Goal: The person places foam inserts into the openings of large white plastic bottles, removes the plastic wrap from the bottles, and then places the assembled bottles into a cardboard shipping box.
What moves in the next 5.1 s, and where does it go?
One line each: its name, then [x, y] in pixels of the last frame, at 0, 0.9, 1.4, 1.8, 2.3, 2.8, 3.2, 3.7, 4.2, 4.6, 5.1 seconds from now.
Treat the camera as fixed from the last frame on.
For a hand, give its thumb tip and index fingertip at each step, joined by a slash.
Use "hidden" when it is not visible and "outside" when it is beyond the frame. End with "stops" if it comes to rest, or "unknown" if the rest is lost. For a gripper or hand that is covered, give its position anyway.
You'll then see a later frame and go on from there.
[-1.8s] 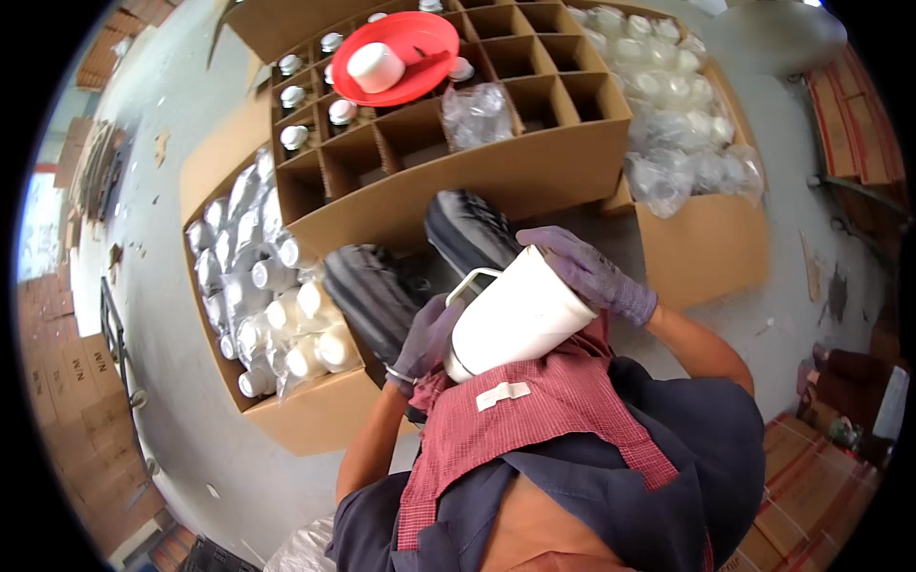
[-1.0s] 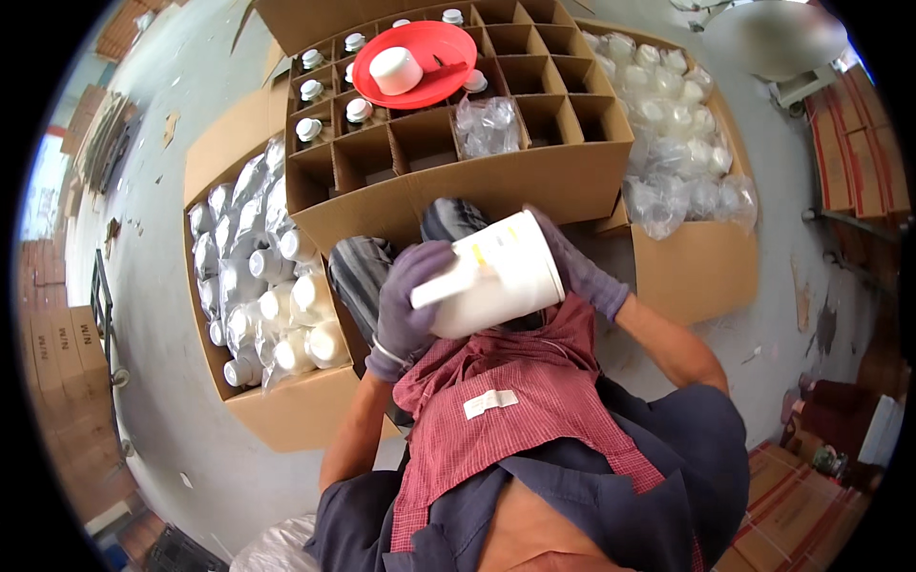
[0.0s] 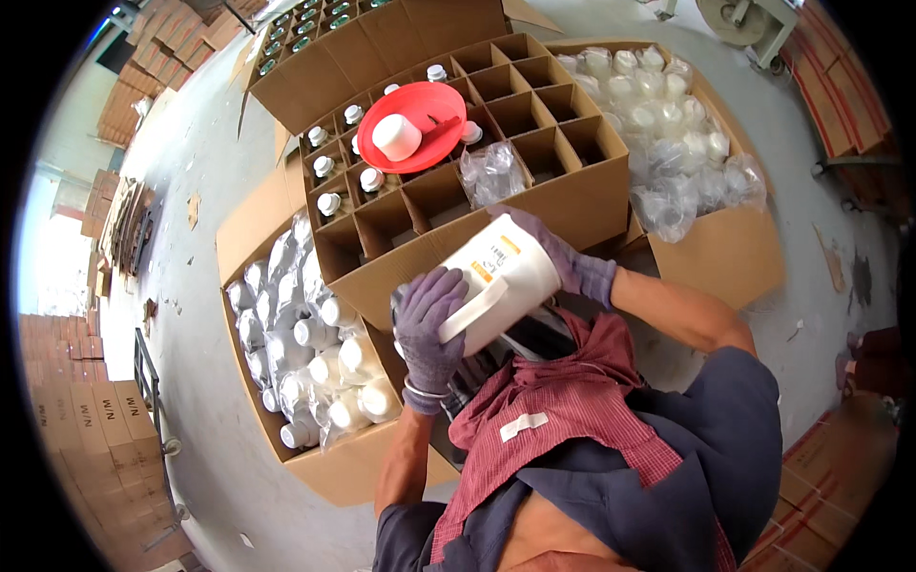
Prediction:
cream-white thermos jug with handle: [490, 283] [332, 261] [337, 224] [419, 326] [422, 329] [428, 341] [424, 332] [477, 335] [496, 350] stops
cream-white cup lid: [396, 137] [372, 152] [411, 237] hidden hidden hidden hidden [405, 286] [453, 299] stops
red two-pronged wrench: [442, 127] [442, 127] [442, 127] [431, 146] [426, 265] [401, 313] [468, 275] [443, 115] [430, 145] stops
clear plastic bag: hidden [288, 355] [288, 355] [288, 355] [288, 355] [288, 355] [288, 355] [288, 355] [293, 358] [264, 329] [369, 220]
left hand: [456, 313]/[460, 286] [371, 288]/[346, 278] [379, 261]/[363, 250] [372, 334]/[378, 326] [383, 321]/[392, 311] [406, 313]/[417, 308] [358, 337]/[362, 329] [484, 333]/[471, 297] [304, 363]/[303, 364] [291, 313]/[293, 296] [352, 300]/[310, 262]
right hand: [511, 229]/[486, 222] [387, 175]/[356, 135] [416, 228]/[405, 235] [442, 138]/[434, 126] [438, 268]/[425, 270] [442, 303]/[430, 318] [444, 271]/[457, 280] [452, 118]/[442, 105] [465, 152]/[448, 140] [407, 217]/[382, 200] [362, 132]/[364, 151]

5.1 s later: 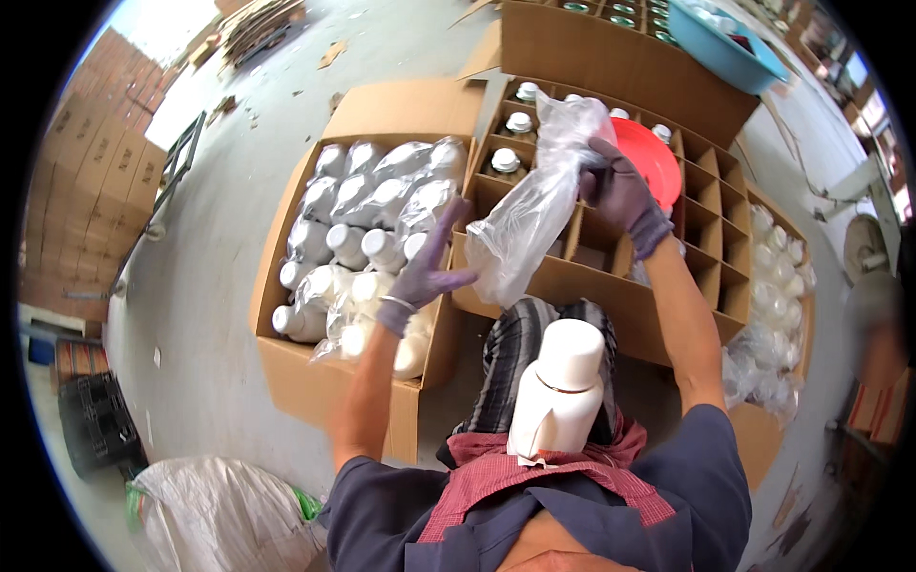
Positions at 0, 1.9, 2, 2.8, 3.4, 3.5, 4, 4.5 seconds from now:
cream-white thermos jug with handle: [555, 405] [317, 328] [330, 290] stops
cream-white cup lid: [571, 352] [317, 320] [322, 285] stops
clear plastic bag: [534, 207] [313, 317] [327, 291] stops
pale grey thermos jug with handle: [302, 323] [302, 323] [302, 323] [263, 298] [651, 320] [603, 361] [574, 405] [597, 414]
pale grey cup lid: [286, 320] [286, 320] [286, 320] [248, 328] [484, 321] [526, 241] [646, 165] [646, 165]
round grey thermos base with black centre: hidden hidden hidden hidden [720, 286] [642, 305] [578, 372] [646, 396]
left hand: [478, 269]/[461, 202] [310, 349]/[302, 344] [313, 344]/[304, 337] [274, 341]/[234, 323] [459, 296]/[499, 297] [508, 230]/[515, 216] [566, 337]/[582, 328] [565, 375]/[568, 348]
right hand: [601, 138]/[590, 153] [473, 350]/[461, 332] [476, 348]/[465, 330] [450, 370]/[436, 338] [703, 359]/[699, 291] [649, 370]/[652, 312] [590, 415]/[588, 372] [662, 394]/[641, 389]

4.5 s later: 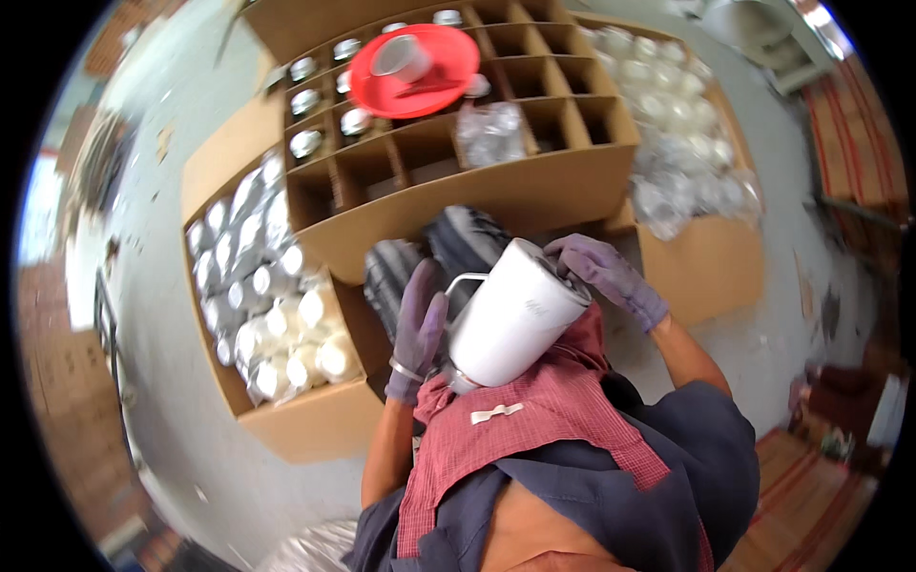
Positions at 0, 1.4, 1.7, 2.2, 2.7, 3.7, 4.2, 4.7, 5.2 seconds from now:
pale grey thermos jug with handle: [512, 317] [458, 310] [486, 325] [492, 285] [476, 361] [456, 327] [471, 287] [391, 306] [401, 278]
round grey thermos base with black centre: [552, 273] [479, 244] [519, 269] [550, 262] [474, 319] [441, 285] [528, 235] [351, 291] [399, 193]
left hand: [449, 299]/[447, 269] [441, 321]/[450, 306] [451, 319]/[454, 300] [427, 310]/[426, 279] [459, 283]/[472, 267] [396, 286]/[402, 251] [424, 354]/[393, 317] [376, 337]/[413, 317] [388, 359]/[419, 331]
right hand: [565, 264]/[547, 269] [587, 158]/[549, 129] [524, 240]/[471, 211] [539, 251]/[508, 180] [500, 394]/[424, 360] [466, 325]/[450, 301] [529, 225]/[514, 210] [448, 330]/[389, 297] [428, 189]/[410, 189]

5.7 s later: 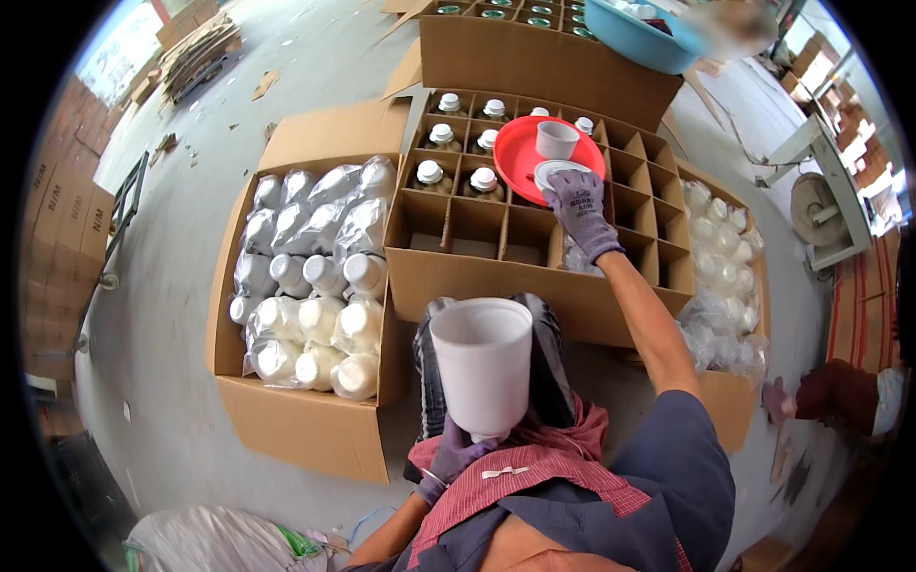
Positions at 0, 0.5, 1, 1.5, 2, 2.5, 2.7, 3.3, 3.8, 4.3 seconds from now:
pale grey thermos jug with handle: [482, 366] [486, 377] [483, 372] [483, 372] [457, 390] [487, 364] [490, 361] [487, 349] [515, 387] [520, 395]
round grey thermos base with black centre: [561, 176] [555, 183] [555, 183] [555, 183] [555, 183] [555, 183] [555, 183] [555, 183] [559, 175] [533, 234]
silver glass liner with white stopper: [431, 176] [419, 182] [407, 209] [484, 277] [520, 397] [537, 349] [539, 339] [481, 323] [530, 367] [525, 380]
left hand: [491, 444]/[468, 399] [481, 449]/[476, 420] [350, 228]/[393, 209] [451, 265]/[448, 213] [410, 376]/[422, 357] [442, 374]/[464, 358] [438, 366]/[461, 353] [454, 340]/[445, 324] [520, 379]/[520, 356] [497, 221]/[537, 216]
right hand: [542, 194]/[546, 180] [426, 192]/[427, 171] [428, 208]/[430, 157] [542, 335]/[549, 292] [523, 429]/[525, 354] [512, 402]/[535, 290] [512, 389]/[538, 274] [531, 395]/[537, 372] [573, 184]/[577, 178] [564, 237]/[546, 216]

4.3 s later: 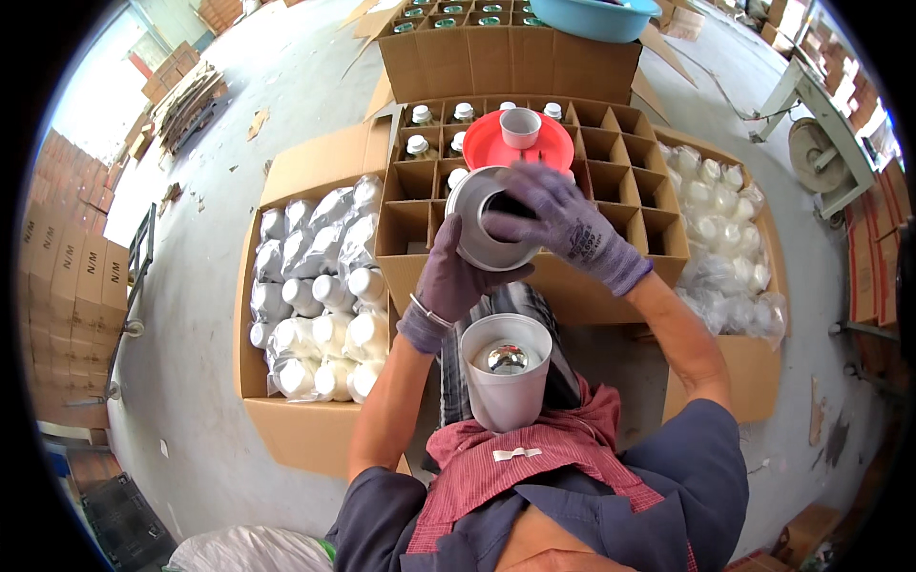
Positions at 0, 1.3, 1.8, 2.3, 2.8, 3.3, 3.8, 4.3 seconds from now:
pale grey thermos jug with handle: [505, 375] [505, 375] [505, 375] [503, 375] [506, 385] [514, 386] [556, 401] [542, 380]
round grey thermos base with black centre: [494, 219] [498, 239] [478, 213] [493, 339] [495, 350] [504, 351] [587, 396] [577, 368]
left hand: [452, 212]/[498, 202] [510, 265]/[493, 214] [509, 265]/[494, 213] [482, 378]/[506, 337] [493, 381]/[511, 343] [500, 376]/[506, 338] [492, 358]/[503, 354] [489, 350]/[498, 349]
right hand: [526, 217]/[495, 199] [513, 223]/[495, 212] [477, 230]/[482, 199] [521, 287]/[516, 296] [488, 319]/[484, 313] [489, 332]/[475, 324] [589, 360]/[576, 335] [578, 322]/[559, 324]

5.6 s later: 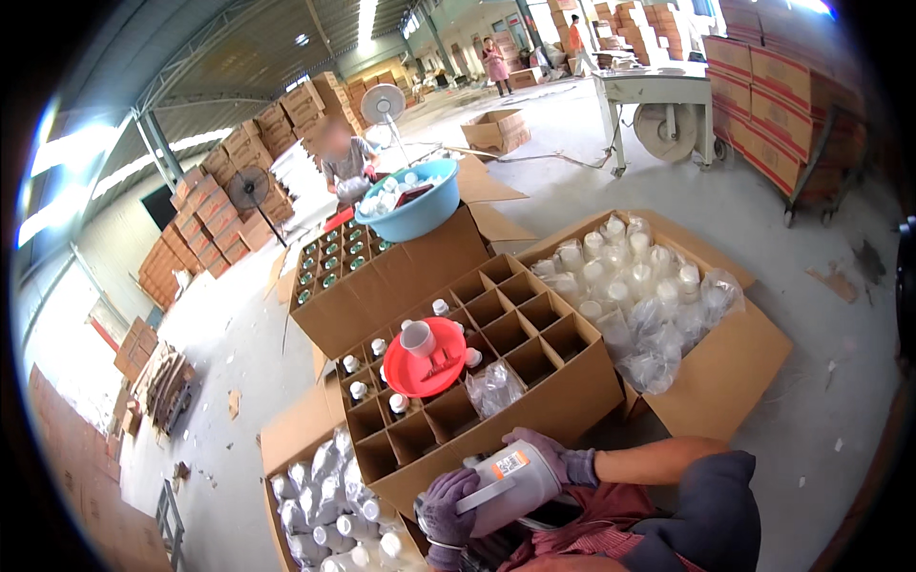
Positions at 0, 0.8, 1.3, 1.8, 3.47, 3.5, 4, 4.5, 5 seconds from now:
pale grey thermos jug with handle: [507, 486] [514, 479] [496, 510] [488, 504] [425, 519] [425, 519] [422, 519] [428, 531] [446, 522]
round grey thermos base with black centre: [541, 468] [550, 456] [508, 481] [522, 490] [414, 484] [416, 484] [412, 485] [420, 494] [455, 494]
left hand: [470, 482]/[471, 472] [468, 478]/[467, 467] [465, 493]/[469, 484] [432, 474]/[449, 477] [414, 526]/[431, 525] [414, 525]/[431, 524] [411, 522]/[429, 521] [392, 547]/[410, 543] [419, 538]/[413, 534]
right hand: [514, 436]/[501, 442] [525, 442]/[514, 428] [526, 512]/[477, 469] [525, 521]/[488, 475] [162, 188]/[185, 130] [161, 185]/[185, 127] [184, 201]/[202, 147] [278, 335]/[274, 306] [452, 367]/[450, 358]

